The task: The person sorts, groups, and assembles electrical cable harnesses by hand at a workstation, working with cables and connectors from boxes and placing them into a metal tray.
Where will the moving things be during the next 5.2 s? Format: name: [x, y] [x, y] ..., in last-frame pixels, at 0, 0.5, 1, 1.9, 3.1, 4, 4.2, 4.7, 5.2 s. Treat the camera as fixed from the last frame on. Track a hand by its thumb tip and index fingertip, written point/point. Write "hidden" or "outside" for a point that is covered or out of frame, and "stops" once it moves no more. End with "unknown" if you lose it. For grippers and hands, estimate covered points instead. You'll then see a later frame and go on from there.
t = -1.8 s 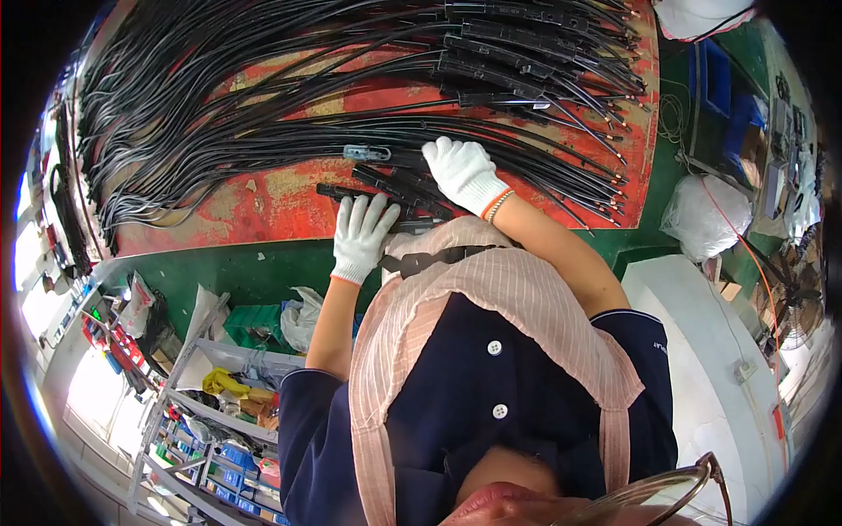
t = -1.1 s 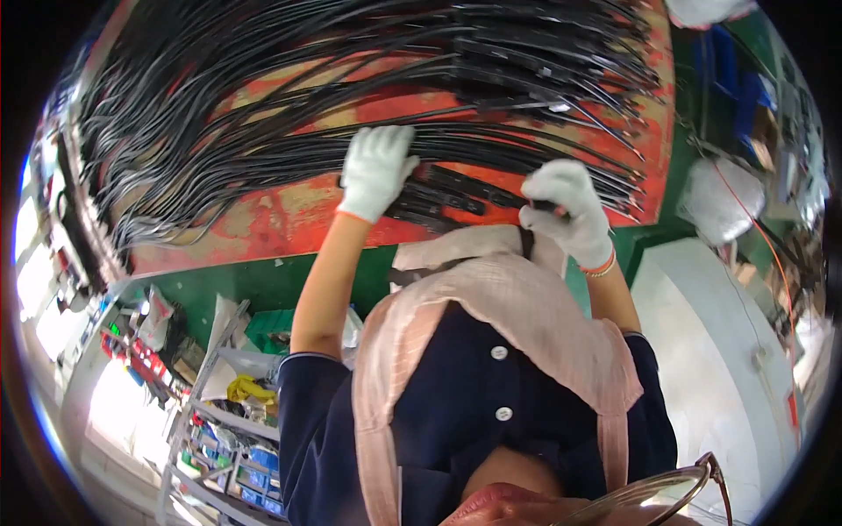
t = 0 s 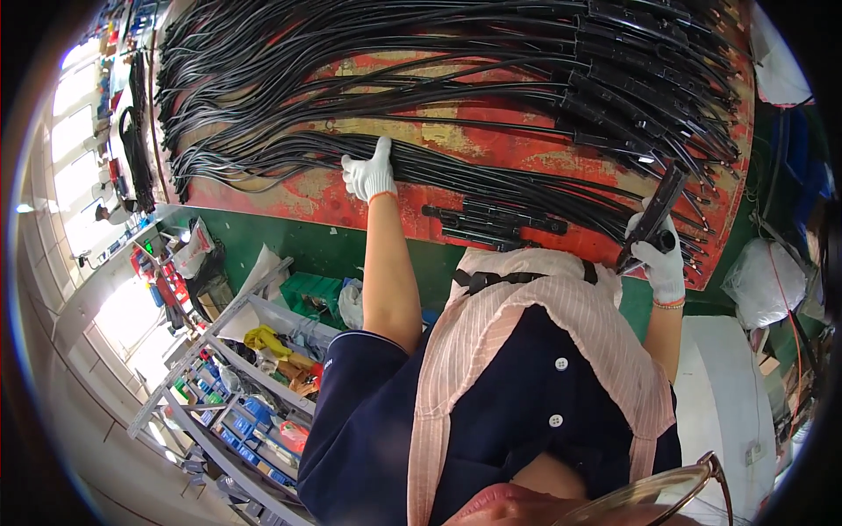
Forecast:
bundle of black cables: [414, 163] [403, 159] [401, 161] [412, 152] [533, 170] [518, 161] [512, 162] [508, 173] [535, 164]
black plastic handle sleeve: [655, 210] [632, 205] [631, 206] [650, 227] [724, 272] [746, 271] [744, 274] [652, 174] [691, 173]
black plastic handle sleeve: [662, 242] [641, 232] [641, 233] [655, 248] [719, 294] [740, 291] [742, 294] [752, 273] [762, 250]
left hand: [383, 138]/[340, 159] [370, 146]/[361, 157] [364, 142]/[356, 151] [387, 132]/[400, 129] [565, 165]/[583, 143] [558, 159]/[579, 134] [554, 159]/[575, 137] [578, 182]/[589, 167] [576, 159]/[588, 140]
right hand: [636, 250]/[643, 201] [617, 238]/[621, 203] [619, 238]/[622, 201] [632, 257]/[638, 217] [710, 291]/[726, 276] [731, 288]/[745, 272] [733, 285]/[747, 267] [654, 196]/[651, 163] [747, 250]/[764, 238]

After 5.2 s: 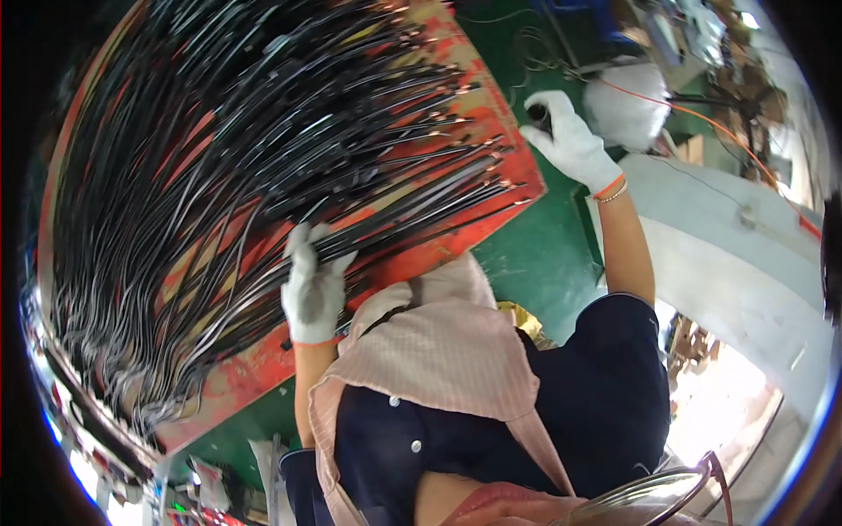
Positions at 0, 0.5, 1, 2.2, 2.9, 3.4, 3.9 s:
bundle of black cables: [322, 251] [327, 257] [321, 272] [311, 297] [285, 287] stops
black plastic handle sleeve: [539, 116] [542, 155] [507, 153] [347, 197] hidden hidden hidden
black plastic handle sleeve: hidden hidden hidden hidden [332, 318] [340, 311] [348, 323]
left hand: [297, 254]/[304, 223] [282, 266]/[289, 238] [303, 260]/[323, 232] [336, 271]/[352, 253] [318, 220]/[333, 213] [321, 229]/[338, 220] [302, 224]/[323, 209]
right hand: [525, 134]/[531, 105] [540, 173]/[529, 137] [506, 181]/[487, 142] [344, 215]/[326, 209] [351, 314]/[334, 313] [353, 293]/[341, 285] [341, 345]/[337, 339]

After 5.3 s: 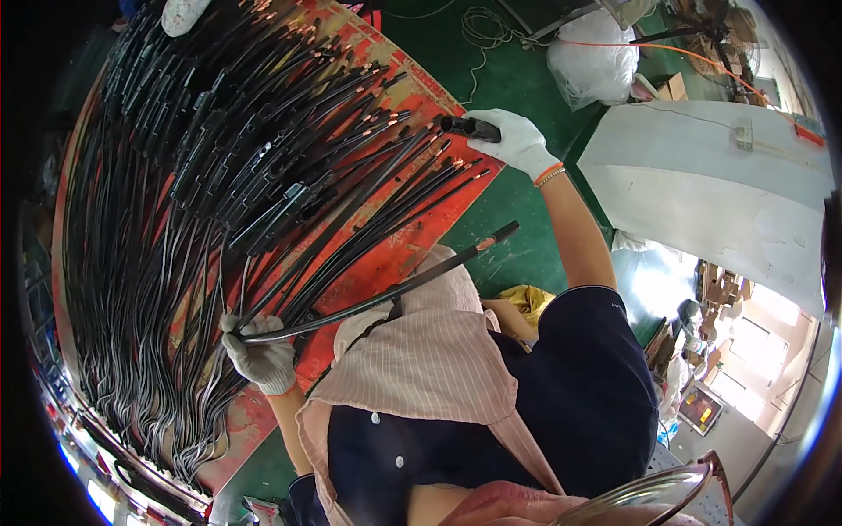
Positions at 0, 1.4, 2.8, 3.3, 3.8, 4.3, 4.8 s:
bundle of black cables: [300, 302] [300, 302] [300, 302] [300, 302] [300, 302] [300, 302] [315, 278]
black plastic handle sleeve: [460, 126] [299, 216] hidden hidden hidden hidden hidden
black plastic handle sleeve: [484, 131] hidden [410, 204] [239, 218] [288, 234] [288, 234] hidden
black plastic handle sleeve: hidden hidden hidden [287, 341] [313, 329] [324, 279] [327, 237]
left hand: [226, 340]/[230, 328] [279, 267]/[286, 246] [282, 314]/[284, 302] [210, 302]/[224, 264] [318, 344]/[293, 334] [336, 289]/[317, 281] [305, 264]/[295, 260]
right hand: [475, 145]/[471, 116] [347, 242]/[325, 227] [417, 217]/[382, 198] [236, 231]/[214, 227] [354, 338]/[336, 333] [352, 245]/[335, 239] [358, 222]/[333, 207]

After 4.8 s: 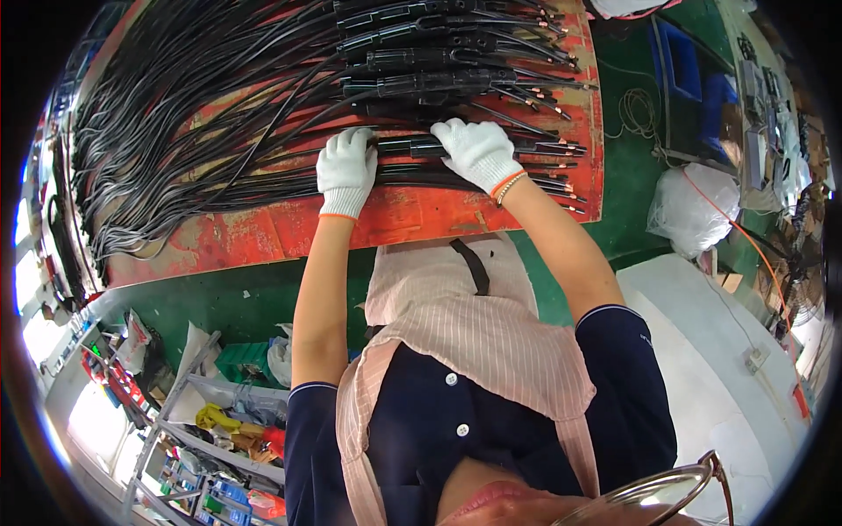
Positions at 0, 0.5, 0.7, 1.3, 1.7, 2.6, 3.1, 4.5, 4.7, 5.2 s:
bundle of black cables: [349, 178] [357, 177] [360, 212] [290, 211] stops
black plastic handle sleeve: [421, 146] [421, 115] [429, 125] [442, 118] [442, 118] [442, 118] [442, 118] hidden hidden hidden
black plastic handle sleeve: hidden hidden hidden [621, 189] [641, 209] [613, 230] [445, 163] hidden hidden hidden
left hand: [376, 153]/[371, 141] [395, 158]/[382, 153] [398, 203]/[387, 196] [448, 200]/[450, 186] [430, 190]/[437, 175] [425, 188]/[443, 176] [350, 198]/[340, 170] [485, 346]/[482, 343] [453, 328]/[451, 326] [441, 297]/[438, 298]
right hand: [452, 159]/[444, 130] [449, 130]/[448, 103] [458, 141]/[451, 109] [610, 201]/[623, 176] [623, 220]/[632, 192] [604, 249]/[594, 234] [423, 175]/[413, 153] [453, 328]/[436, 338] [447, 321]/[431, 331] [442, 284]/[429, 278]

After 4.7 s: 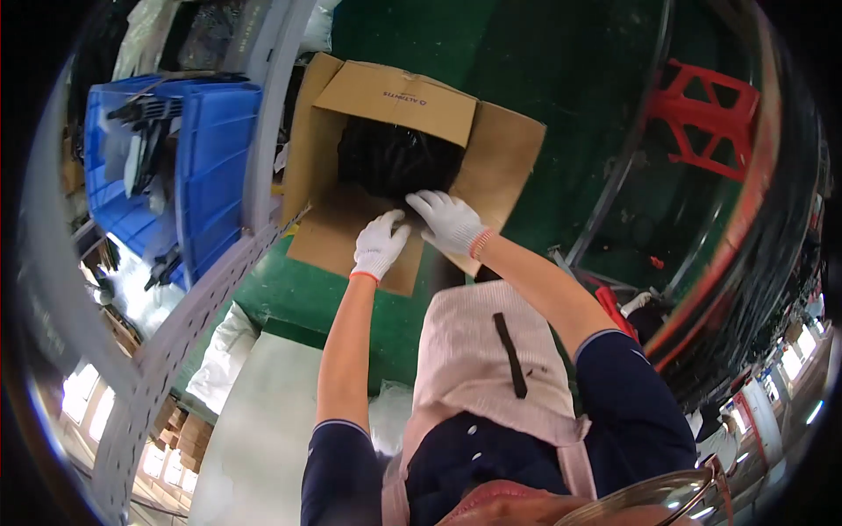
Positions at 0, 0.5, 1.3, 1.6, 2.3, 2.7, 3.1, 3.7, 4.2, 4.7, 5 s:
bundle of black cables: [734, 292] [734, 292] [734, 292] [734, 292] [734, 292] [734, 292] [734, 292] [734, 292] [734, 292] [734, 292] [696, 300]
bunch of black plastic handle sleeves: hidden hidden [385, 185] [366, 221] [668, 360] [695, 355] [754, 314] [762, 291] stops
black plastic handle sleeve: hidden hidden hidden hidden hidden hidden hidden [746, 346] [754, 343] [615, 410] [603, 375]
black plastic handle sleeve: hidden hidden hidden hidden hidden hidden hidden [741, 290] [750, 293] [622, 400] [605, 367]
left hand: [407, 229]/[396, 214] [385, 159]/[379, 151] [387, 183]/[384, 174] [377, 260]/[365, 237] [623, 386]/[640, 360] [662, 371]/[664, 353] [749, 305]/[742, 295] [751, 276]/[764, 264] [743, 297]/[744, 285] [648, 341]/[627, 324] [602, 345]/[595, 348]
right hand: [428, 228]/[416, 194] [424, 185]/[432, 164] [391, 185]/[394, 173] [384, 273]/[385, 228] [620, 407]/[646, 355] [667, 394]/[673, 355] [754, 324]/[744, 309] [742, 353]/[739, 360] [750, 342]/[759, 339] [616, 411]/[616, 397] [593, 392]/[595, 368]

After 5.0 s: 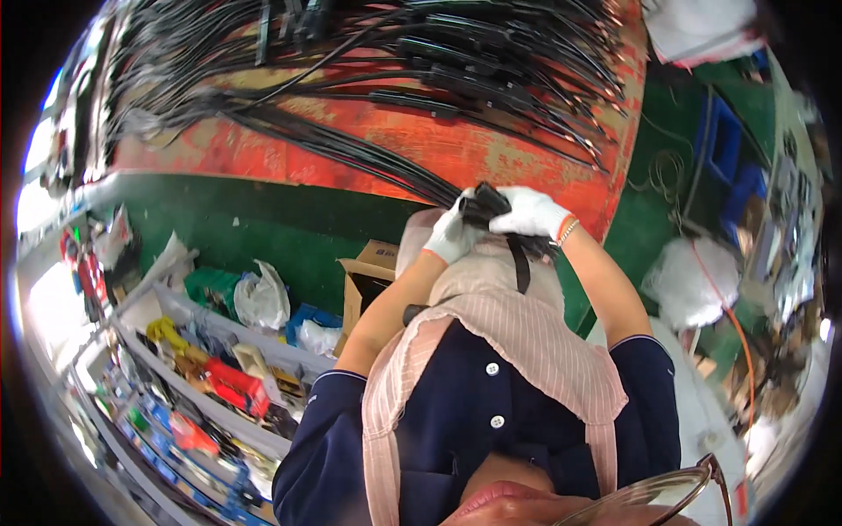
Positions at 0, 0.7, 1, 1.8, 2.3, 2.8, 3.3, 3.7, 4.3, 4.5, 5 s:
bundle of black cables: [355, 153] [393, 153] [403, 157] [397, 147] [402, 151] [415, 168] [348, 130] [353, 130] [340, 137] [334, 127] [285, 119]
black plastic handle sleeve: [492, 201] [644, 212] [645, 253] [507, 201] [496, 119] [646, 263] [622, 263] [477, 137] [462, 141] [443, 132] [470, 140]
black plastic handle sleeve: [474, 210] [622, 206] [628, 234] [486, 189] [461, 122] [461, 138] [461, 138] [461, 138] hidden hidden hidden
left hand: [468, 196]/[481, 194] [465, 185]/[463, 166] [455, 167]/[459, 155] [462, 183]/[470, 166] [472, 185]/[479, 171] [458, 169]/[465, 154] [482, 185]/[486, 165] [467, 170]/[480, 166] [475, 199]/[495, 192] [468, 193]/[492, 186] [468, 211]/[498, 203]
right hand: [497, 229]/[491, 206] [614, 217]/[616, 192] [636, 259]/[641, 229] [514, 220]/[517, 185] [507, 141]/[510, 102] [642, 280]/[648, 250] [613, 260]/[609, 241] [500, 159]/[499, 121] [486, 164]/[476, 135] [445, 153]/[440, 121] [348, 8]/[326, 5]

